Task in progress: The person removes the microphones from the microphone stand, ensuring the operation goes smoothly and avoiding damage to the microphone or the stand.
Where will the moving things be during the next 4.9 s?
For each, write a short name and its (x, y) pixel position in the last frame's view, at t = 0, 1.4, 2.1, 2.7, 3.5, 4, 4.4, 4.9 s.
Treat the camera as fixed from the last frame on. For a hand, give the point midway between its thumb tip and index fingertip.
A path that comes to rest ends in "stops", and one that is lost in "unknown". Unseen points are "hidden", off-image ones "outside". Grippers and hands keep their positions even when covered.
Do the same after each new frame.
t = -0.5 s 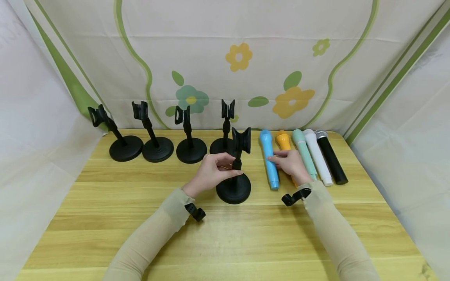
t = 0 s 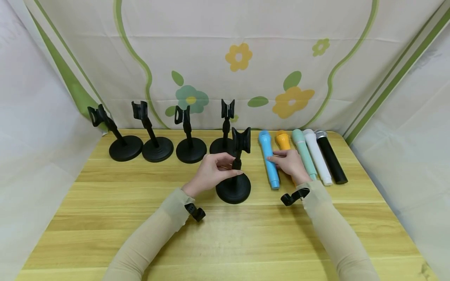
right hand: (272, 155) (276, 131) (250, 145) (238, 149) stops

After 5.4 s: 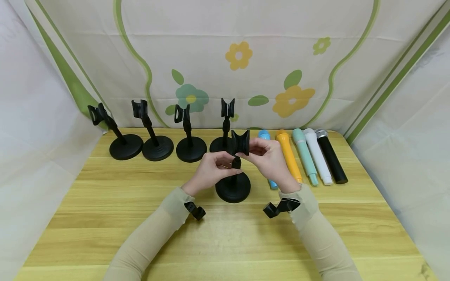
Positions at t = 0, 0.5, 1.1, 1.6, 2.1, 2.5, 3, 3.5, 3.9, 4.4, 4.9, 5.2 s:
black microphone stand: (236, 169) (236, 169) (235, 170) (235, 170) (235, 170) (235, 170) (235, 171) (235, 171) (226, 168) (196, 163) (170, 158) (163, 160)
left hand: (239, 168) (238, 168) (238, 168) (238, 168) (238, 168) (238, 168) (238, 177) (238, 177) (229, 174) (199, 169) (174, 161) (166, 163)
right hand: (239, 150) (239, 152) (239, 153) (239, 156) (239, 157) (238, 158) (239, 157) (237, 160) (225, 157) (191, 149) (165, 145) (156, 147)

